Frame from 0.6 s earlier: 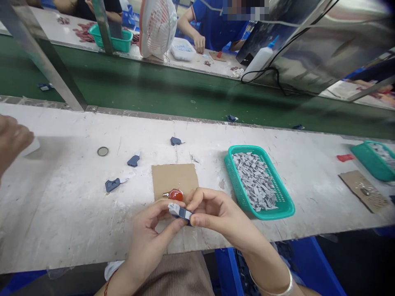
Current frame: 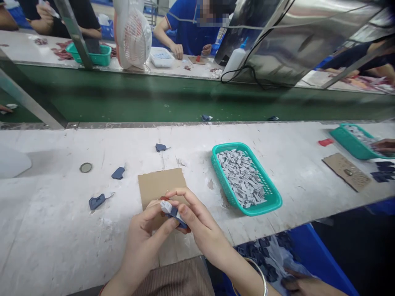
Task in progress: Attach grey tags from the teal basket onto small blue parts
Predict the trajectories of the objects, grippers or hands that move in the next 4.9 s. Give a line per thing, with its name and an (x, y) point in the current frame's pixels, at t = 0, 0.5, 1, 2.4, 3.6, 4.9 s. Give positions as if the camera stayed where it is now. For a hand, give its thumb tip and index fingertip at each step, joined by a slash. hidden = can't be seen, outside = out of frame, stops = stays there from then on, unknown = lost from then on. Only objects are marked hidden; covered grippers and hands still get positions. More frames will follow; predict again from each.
blue part with white tip: (173, 213) (136, 157) (140, 107) (103, 110) (103, 110) hidden
blue part with white tip: (207, 118) (207, 118) (207, 118) (134, 206) (154, 229) (148, 250)
small grey tag: hidden hidden (221, 184) (164, 202) (161, 225) (161, 238)
left hand: (178, 215)/(181, 206) (143, 153)/(139, 150) (143, 112)/(141, 107) (137, 207)/(133, 194) (160, 227)/(159, 214) (158, 223)/(161, 234)
right hand: (180, 202)/(167, 201) (236, 168)/(231, 170) (226, 185)/(223, 186) (168, 201)/(163, 208) (163, 226)/(162, 227) (156, 243)/(149, 219)

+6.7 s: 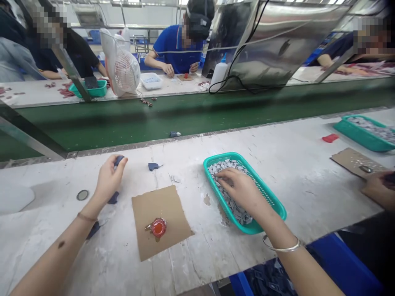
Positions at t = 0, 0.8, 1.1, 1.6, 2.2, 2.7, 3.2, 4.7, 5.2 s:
blue part with white tip: (118, 160) (112, 137) (112, 137) (112, 137) (112, 137) (112, 137) (112, 137) hidden hidden
blue part with white tip: (175, 134) (162, 134) (154, 134) (94, 215) (80, 259) (62, 273) hidden (118, 135) (118, 132)
small grey tag: hidden (194, 212) (190, 208) (179, 216) (149, 227) (136, 244) (142, 255) hidden hidden
left hand: (126, 158)/(126, 160) (161, 138)/(160, 130) (158, 138)/(157, 136) (125, 199)/(124, 205) (131, 245)/(130, 236) (140, 247)/(137, 240) (143, 255)/(137, 247) (120, 135)/(122, 137) (125, 133)/(124, 129)
right hand: (219, 177)/(214, 178) (198, 208)/(199, 218) (202, 216)/(190, 208) (183, 218)/(176, 217) (150, 228)/(145, 228) (136, 246)/(132, 242) (140, 240)/(134, 235) (207, 196)/(205, 200) (198, 218)/(191, 218)

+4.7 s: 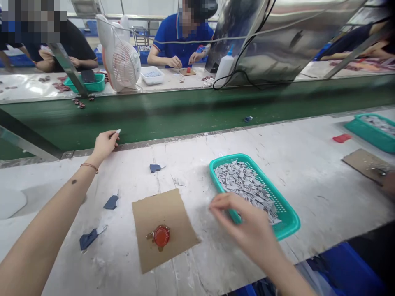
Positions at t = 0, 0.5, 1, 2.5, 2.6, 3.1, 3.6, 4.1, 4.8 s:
blue part with white tip: (117, 134) (117, 131) outside outside outside outside hidden hidden hidden
blue part with white tip: (156, 168) (156, 168) (153, 171) (139, 251) (144, 250) (148, 252) (144, 253) (142, 257) (145, 258)
small grey tag: hidden (198, 220) (196, 219) (155, 239) (157, 238) (149, 255) (183, 209) (183, 190) (184, 193)
left hand: (119, 134)/(121, 136) (124, 132)/(124, 127) (156, 172)/(156, 174) (131, 260)/(132, 250) (134, 260)/(135, 250) (140, 263)/(137, 256) (136, 261)/(133, 258) (139, 261)/(137, 255) (143, 261)/(142, 255)
right hand: (216, 205)/(213, 209) (204, 227)/(197, 228) (201, 222)/(194, 219) (150, 244)/(147, 246) (147, 247)/(147, 246) (139, 266)/(137, 261) (179, 216)/(178, 214) (187, 195)/(182, 192) (227, 189)/(224, 192)

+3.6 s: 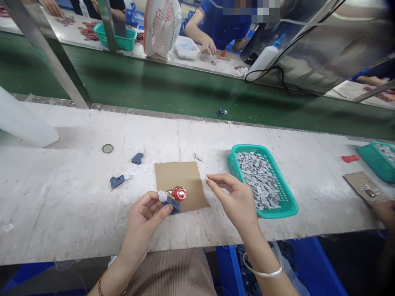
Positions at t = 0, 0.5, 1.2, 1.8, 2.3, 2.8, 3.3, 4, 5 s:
blue part with white tip: (170, 202) (178, 203) (183, 203) (169, 203) (164, 201) (169, 199) (170, 201) (193, 129) (183, 95)
blue part with white tip: (222, 112) (222, 112) (222, 112) (222, 112) (222, 112) (222, 112) (222, 112) (222, 112) (156, 113)
small grey tag: (206, 178) (203, 165) (204, 168) (204, 168) (204, 168) (204, 168) (204, 168) hidden hidden
small grey tag: hidden hidden hidden (191, 192) (179, 191) (182, 196) (178, 204) hidden hidden
left hand: (173, 202)/(168, 201) (176, 202)/(169, 200) (179, 203)/(173, 201) (169, 203)/(164, 202) (167, 203)/(164, 201) (174, 203)/(171, 199) (176, 204)/(174, 199) (166, 140)/(169, 139) (147, 117)/(147, 116)
right hand: (208, 180)/(205, 180) (211, 168)/(204, 165) (248, 171)/(242, 174) (196, 191)/(187, 192) (183, 193)/(177, 198) (183, 197)/(179, 193) (178, 206)/(175, 202) (183, 127)/(170, 133) (171, 106)/(172, 103)

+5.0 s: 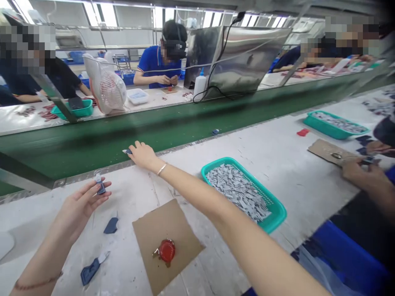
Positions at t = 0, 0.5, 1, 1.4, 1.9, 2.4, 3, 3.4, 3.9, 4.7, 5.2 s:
blue part with white tip: (128, 151) (99, 175) (99, 175) (99, 175) (99, 175) (99, 175) (99, 175) (99, 175) hidden hidden hidden
blue part with white tip: (100, 185) (117, 271) (130, 295) outside outside outside outside outside outside outside (150, 278)
small grey tag: hidden hidden (215, 188) (183, 234) (174, 242) (158, 255) (155, 253) (152, 270) (151, 283) (159, 273) (163, 267)
left hand: (101, 184)/(103, 180) (115, 261)/(110, 253) (131, 279)/(129, 275) (140, 286)/(137, 281) (139, 284)/(138, 282) (135, 285)/(134, 282) (143, 280)/(146, 270) (150, 278)/(150, 265) (153, 282)/(152, 272) (158, 272)/(162, 259) (175, 263)/(170, 236)
right hand: (129, 155)/(130, 152) (221, 180)/(217, 182) (216, 192)/(217, 195) (183, 236)/(177, 234) (177, 241)/(172, 242) (162, 253)/(156, 257) (159, 254)/(156, 257) (152, 272)/(152, 269) (150, 284)/(149, 281) (151, 260)/(136, 264) (165, 246)/(150, 229)

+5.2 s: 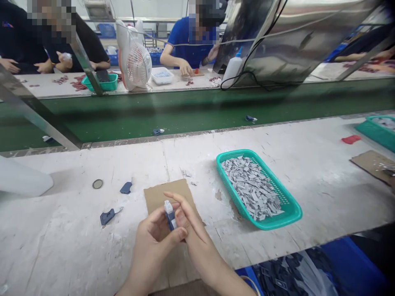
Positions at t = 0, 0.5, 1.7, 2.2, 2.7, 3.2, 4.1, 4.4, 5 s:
blue part with white tip: (170, 216) (119, 134) hidden (25, 155) stops
blue part with white tip: (158, 131) (158, 131) (135, 127) (153, 200) (147, 229) (148, 233) (149, 230) (151, 230) (162, 227)
small grey tag: hidden hidden hidden hidden (200, 200) (197, 200) (166, 215) (166, 216) (163, 228)
left hand: (185, 222)/(181, 204) (130, 135)/(122, 132) (134, 131)/(132, 126) (153, 199)/(149, 186) (150, 228)/(147, 220) (151, 233)/(148, 225) (150, 233)/(148, 224) (152, 233)/(151, 225) (160, 232)/(158, 219)
right hand: (178, 207)/(165, 194) (254, 170)/(246, 169) (240, 170)/(242, 174) (205, 201)/(195, 200) (204, 201)/(200, 196) (200, 201)/(195, 201) (170, 215)/(167, 223) (170, 216)/(166, 223) (163, 232)/(163, 225)

